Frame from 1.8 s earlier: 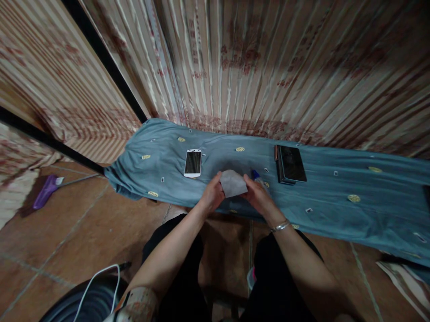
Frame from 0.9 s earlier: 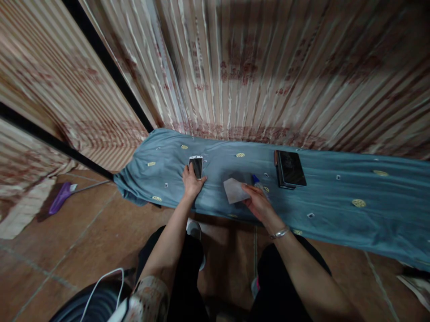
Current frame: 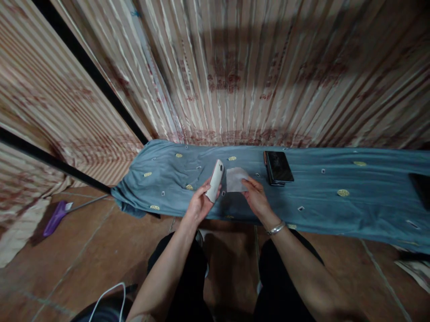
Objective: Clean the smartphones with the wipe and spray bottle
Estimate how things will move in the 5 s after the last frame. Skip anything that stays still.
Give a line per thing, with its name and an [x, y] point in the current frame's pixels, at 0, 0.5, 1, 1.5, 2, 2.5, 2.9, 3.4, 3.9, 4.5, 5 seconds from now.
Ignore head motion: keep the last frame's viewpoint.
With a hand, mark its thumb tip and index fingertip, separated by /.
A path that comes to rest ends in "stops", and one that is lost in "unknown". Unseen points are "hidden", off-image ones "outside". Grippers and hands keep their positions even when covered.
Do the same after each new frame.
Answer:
white smartphone: [215, 181] [229, 190] [222, 186] [228, 189] [225, 188] [221, 188] [220, 181] [223, 190] [220, 185] [212, 181] [217, 179]
thin white wipe: [236, 180] [229, 175] [218, 184] [230, 172] [233, 172] [220, 178] [212, 189] [226, 173] [229, 176] [216, 183] [210, 186]
left hand: [211, 186]/[215, 178] [226, 194]/[230, 187] [218, 192]/[220, 189] [225, 193]/[230, 185] [222, 192]/[230, 184] [217, 187]/[222, 184] [206, 184]/[219, 182] [220, 187]/[226, 188] [213, 184]/[221, 183] [199, 180]/[214, 180] [201, 181]/[218, 181]
right hand: [238, 180]/[237, 178] [236, 185]/[228, 174] [225, 198]/[216, 182] [230, 185]/[231, 168] [232, 183]/[234, 168] [221, 196]/[221, 176] [212, 209]/[209, 188] [226, 188]/[227, 170] [228, 185]/[231, 169] [208, 211]/[211, 187] [206, 213]/[206, 189]

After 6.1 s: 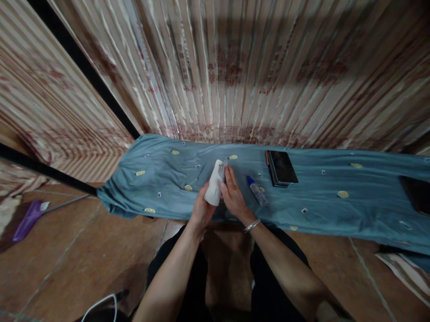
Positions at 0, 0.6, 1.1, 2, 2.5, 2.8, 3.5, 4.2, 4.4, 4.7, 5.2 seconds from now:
white smartphone: [216, 182] [226, 190] [210, 177] [208, 180] [212, 185] [215, 182] [220, 188] [214, 176] [211, 178] stops
thin white wipe: [224, 170] [230, 172] [210, 186] [211, 181] [212, 182] [209, 182] [232, 172] [218, 188] [217, 192] [218, 194] [218, 195]
left hand: [209, 183]/[215, 178] [224, 187]/[229, 179] [208, 179]/[211, 177] [201, 182]/[208, 174] [202, 183]/[212, 180] [202, 183]/[213, 182] [217, 187]/[220, 179] [207, 175]/[213, 169] [205, 176]/[214, 173] [206, 177]/[219, 174] [211, 178]/[212, 173]
right hand: [222, 185]/[225, 168] [227, 186]/[231, 167] [206, 205]/[207, 182] [208, 202]/[211, 181] [208, 204]/[210, 182] [205, 208]/[205, 185] [232, 179]/[231, 166] [221, 197]/[216, 186] [223, 204]/[214, 193] [222, 201]/[218, 196] [220, 200]/[218, 201]

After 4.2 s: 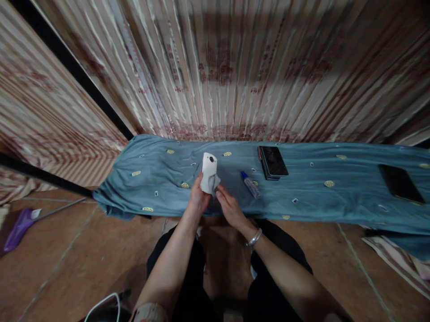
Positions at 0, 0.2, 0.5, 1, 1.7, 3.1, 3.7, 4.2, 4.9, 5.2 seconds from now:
white smartphone: [209, 173] [207, 174] [209, 176] [208, 177] [209, 174] [219, 186] [219, 188] [215, 184] [215, 188] [216, 190]
thin white wipe: [214, 183] [212, 187] [214, 189] [214, 190] [211, 193] [226, 173] [228, 176] [209, 185] [216, 176] [212, 180]
left hand: [203, 172]/[208, 166] [200, 172]/[210, 170] [202, 174]/[214, 170] [207, 174]/[207, 169] [210, 176]/[203, 171] [217, 184]/[217, 175] [210, 181]/[219, 175] [200, 179]/[216, 179] unknown
right hand: [216, 192]/[212, 182] [219, 199]/[209, 189] [218, 195]/[214, 191] [216, 195]/[214, 196] [214, 193]/[210, 195] [230, 173]/[224, 166] [233, 175]/[225, 168] [216, 197]/[204, 187] [220, 189]/[210, 178] [217, 195]/[207, 183]

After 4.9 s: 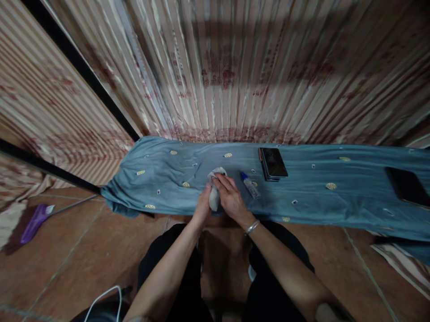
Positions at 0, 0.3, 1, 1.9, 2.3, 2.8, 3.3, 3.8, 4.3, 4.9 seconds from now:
white smartphone: [214, 187] [215, 189] [217, 192] [217, 188] [213, 183] [206, 181] [204, 181] [210, 182] [214, 184] [221, 196]
thin white wipe: [215, 175] [211, 179] [219, 170] [226, 183] [220, 190] [212, 204] [221, 189] [204, 197] hidden hidden
right hand: [219, 188]/[209, 178] [216, 194]/[206, 183] [226, 181]/[218, 168] [227, 179]/[223, 171] [220, 187]/[214, 180] [213, 201]/[206, 196] [226, 192]/[220, 183] [209, 209]/[200, 193] [209, 208]/[200, 192] [228, 184]/[220, 170]

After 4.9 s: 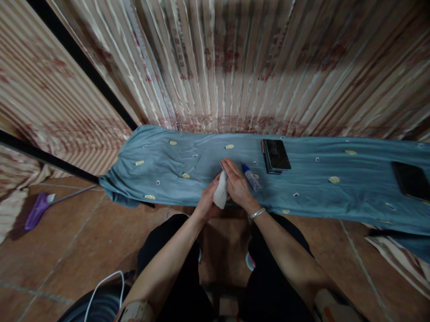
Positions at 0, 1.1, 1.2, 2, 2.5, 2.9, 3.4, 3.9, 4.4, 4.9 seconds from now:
white smartphone: [221, 188] [221, 188] [221, 186] [224, 175] [219, 176] [221, 178] [213, 184] [202, 180] [201, 179] [199, 182]
thin white wipe: hidden hidden hidden hidden hidden hidden [223, 206] [221, 205] [219, 202] [223, 182]
left hand: [219, 179]/[225, 173] [221, 182]/[224, 174] [221, 182]/[224, 173] [225, 184]/[226, 171] [225, 189]/[222, 171] [202, 168]/[211, 178] [199, 170]/[220, 178] [193, 165]/[210, 170] [198, 170]/[209, 175] [180, 168]/[205, 169]
right hand: [228, 176]/[221, 162] [229, 174]/[220, 162] [232, 171]/[224, 159] [225, 173]/[219, 172] [219, 179]/[216, 181] [229, 173]/[214, 177] [223, 177]/[212, 179] [216, 183]/[208, 194] [214, 188]/[211, 193] [225, 179]/[221, 173]

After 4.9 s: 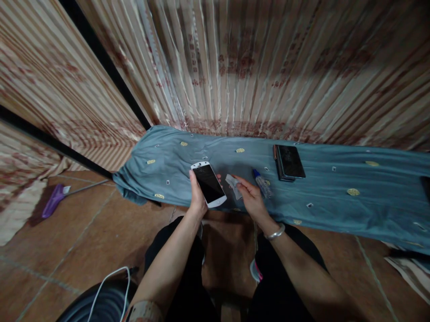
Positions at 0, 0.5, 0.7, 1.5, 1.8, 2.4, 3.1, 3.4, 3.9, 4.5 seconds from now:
white smartphone: [208, 184] [215, 187] [216, 188] [228, 199] [227, 196] [224, 193] [219, 190] [214, 186] [208, 181] [219, 188]
thin white wipe: [233, 185] [216, 192] [215, 193] [221, 177] [224, 176] [228, 176] [215, 182] [212, 192] [217, 195] [225, 186]
left hand: [191, 169]/[215, 172] [198, 171]/[222, 175] [199, 171]/[225, 175] [218, 182]/[227, 174] [217, 179]/[230, 174] [211, 176]/[229, 172] [207, 176]/[226, 175] [199, 173]/[224, 176] [193, 170]/[216, 169] [206, 172]/[227, 175]
right hand: [235, 183]/[231, 177] [222, 204]/[212, 188] [225, 205]/[211, 194] [230, 190]/[219, 175] [232, 188]/[222, 173] [233, 187]/[225, 173] [221, 199]/[208, 187] [220, 207]/[205, 197] [224, 209]/[211, 199] [233, 194]/[222, 183]

